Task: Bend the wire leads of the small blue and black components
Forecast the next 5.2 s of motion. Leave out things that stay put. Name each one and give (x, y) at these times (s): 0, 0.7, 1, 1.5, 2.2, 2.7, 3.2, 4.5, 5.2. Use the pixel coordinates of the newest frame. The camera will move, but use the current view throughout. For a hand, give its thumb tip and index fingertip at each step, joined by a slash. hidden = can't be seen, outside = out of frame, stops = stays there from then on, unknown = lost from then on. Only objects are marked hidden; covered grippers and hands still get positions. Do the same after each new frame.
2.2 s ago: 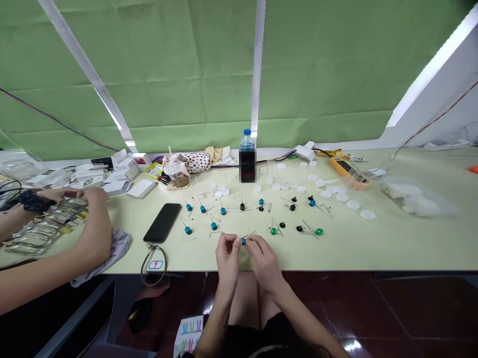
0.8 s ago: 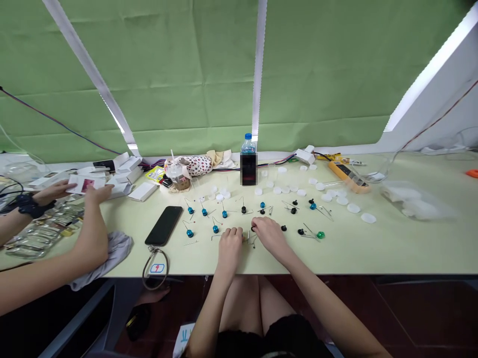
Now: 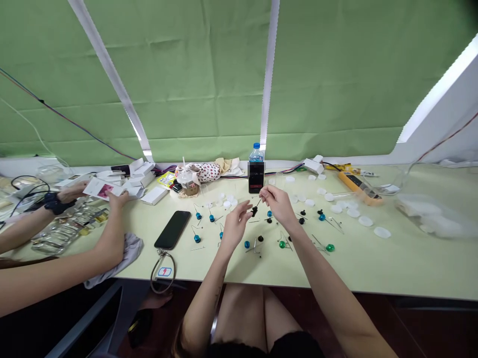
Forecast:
black component with wire leads: (255, 210) (255, 213) (255, 220) (250, 224) (249, 226) stops
left hand: (252, 213)/(252, 201) (253, 212)/(255, 207) (251, 216)/(254, 215) (243, 220)/(243, 225) (243, 221)/(241, 227) (244, 220)/(242, 226) (245, 222)/(244, 228) stops
right hand: (262, 190)/(260, 198) (259, 207)/(251, 220) (259, 211)/(257, 230) (255, 218)/(248, 236) (254, 224)/(248, 235) (255, 225)/(249, 226) (256, 224)/(250, 238) (257, 225)/(248, 237) (250, 238)/(254, 227)

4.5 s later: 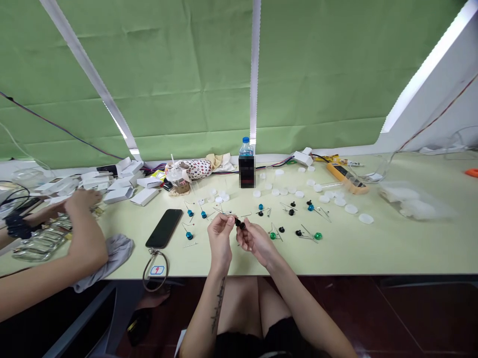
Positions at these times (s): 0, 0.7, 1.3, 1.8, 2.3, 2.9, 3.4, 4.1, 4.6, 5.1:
black component with wire leads: (239, 223) (237, 223) (223, 222) (219, 233) (222, 229) (225, 229) (232, 235) (235, 243) stops
small black cap: hidden hidden (248, 224) hidden hidden (241, 210) stops
left hand: (233, 217)/(231, 224) (232, 218)/(232, 226) (217, 218)/(217, 225) (216, 225)/(221, 227) (221, 229)/(223, 221) (223, 227)/(228, 221) (240, 240)/(235, 230) (239, 243)/(241, 241) stops
right hand: (245, 219)/(237, 231) (238, 232)/(243, 221) (252, 227)/(244, 228) (238, 206)/(240, 205) (246, 216)/(244, 218) (239, 226)/(239, 231) (243, 238)/(241, 244) (249, 244)/(243, 246) (255, 230)/(255, 253) (256, 235)/(249, 256)

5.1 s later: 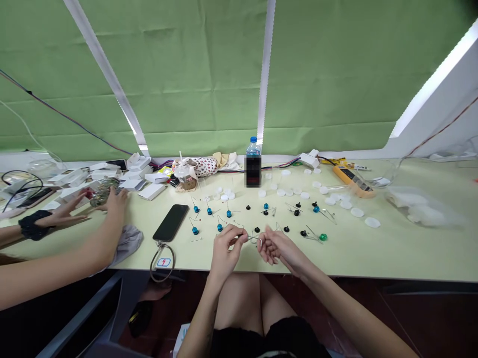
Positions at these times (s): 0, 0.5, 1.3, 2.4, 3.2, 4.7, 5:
black component with wire leads: (242, 237) (244, 237) (248, 238) (253, 198) (249, 197) stops
left hand: (247, 236)/(250, 239) (247, 235)/(251, 238) (251, 235)/(255, 238) (255, 190)/(258, 193) (250, 191)/(253, 198) (246, 193)/(248, 188) (251, 198)/(250, 189)
right hand: (264, 231)/(256, 251) (267, 228)/(258, 254) (257, 232)/(259, 253) (262, 199)/(263, 204) (249, 179)/(250, 186) (248, 191)/(246, 194) (253, 190)/(251, 194)

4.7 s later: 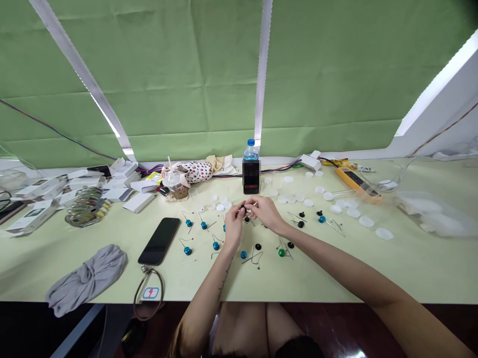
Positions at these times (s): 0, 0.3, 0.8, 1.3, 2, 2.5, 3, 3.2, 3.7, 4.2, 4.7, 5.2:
black component with wire leads: (246, 207) (247, 208) (246, 211) (253, 208) (251, 212) (245, 213) (247, 219) (247, 214) hidden hidden hidden (237, 256)
left hand: (245, 207)/(248, 201) (251, 213)/(249, 202) (245, 204)/(251, 216) (254, 209)/(248, 202) (248, 205)/(254, 212) (247, 207)/(247, 207) (248, 222)/(249, 225) (250, 213)/(254, 214) (218, 278)/(220, 272) (173, 280)/(182, 274) (173, 279)/(182, 274) (240, 260)/(243, 252)
right hand: (248, 205)/(245, 208) (253, 203)/(250, 208) (256, 212)/(250, 216) (257, 203)/(255, 206) (255, 205)/(252, 211) (255, 206)/(253, 210) (257, 212)/(253, 215) (261, 217)/(259, 222) (211, 241)/(211, 246) (198, 258)/(195, 263) (194, 257)/(192, 258) (250, 209)/(251, 212)

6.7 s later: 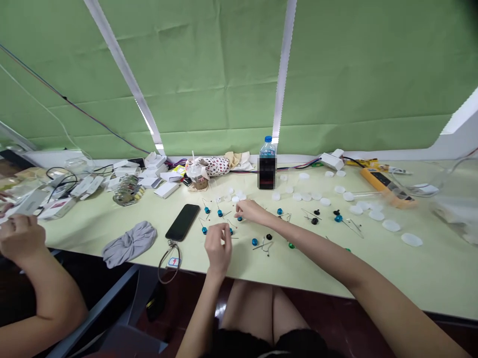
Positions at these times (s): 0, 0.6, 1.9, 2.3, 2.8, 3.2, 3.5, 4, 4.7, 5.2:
black component with wire leads: hidden (223, 237) hidden (254, 214) stops
blue component with wire leads: (240, 218) (240, 218) (237, 217) (229, 234) (233, 247) (230, 246) stops
small black cap: hidden hidden (241, 223) (233, 233) (239, 248) (237, 248) (234, 247) (232, 245) (235, 244) (239, 247)
left hand: (227, 230)/(231, 228) (224, 240)/(227, 234) (237, 222)/(237, 215) (231, 238)/(230, 233) (236, 252)/(238, 246) (230, 249)/(228, 244) (229, 249)/(228, 243) (227, 246)/(225, 239) (228, 244)/(227, 239) (229, 246)/(229, 240)
right hand: (236, 217)/(239, 215) (247, 215)/(243, 213) (242, 209)/(242, 233) (244, 225)/(246, 243) (241, 235)/(241, 256) (243, 241)/(237, 253) (241, 238)/(239, 263) (233, 249)/(232, 242) (235, 248)/(235, 234) (240, 242)/(237, 252)

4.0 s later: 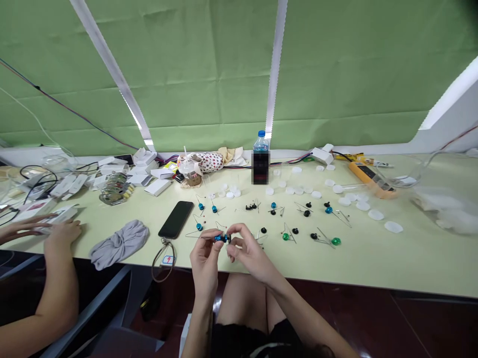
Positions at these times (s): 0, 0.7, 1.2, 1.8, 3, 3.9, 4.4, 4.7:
blue component with wire leads: (220, 239) (221, 237) (223, 239) (222, 240) (224, 243) (208, 241) stops
small black cap: (227, 239) (230, 237) (234, 240) (233, 241) (236, 247) (228, 214) stops
left hand: (222, 240)/(220, 233) (223, 238)/(222, 233) (224, 240)/(224, 234) (222, 242)/(223, 235) (226, 246)/(226, 238) (206, 245)/(208, 237) stops
right hand: (228, 242)/(227, 236) (230, 241)/(229, 228) (235, 235)/(232, 245) (236, 233)/(232, 250) (238, 233)/(233, 253) (229, 213)/(228, 214) (232, 214)/(234, 209) (235, 204)/(232, 203)

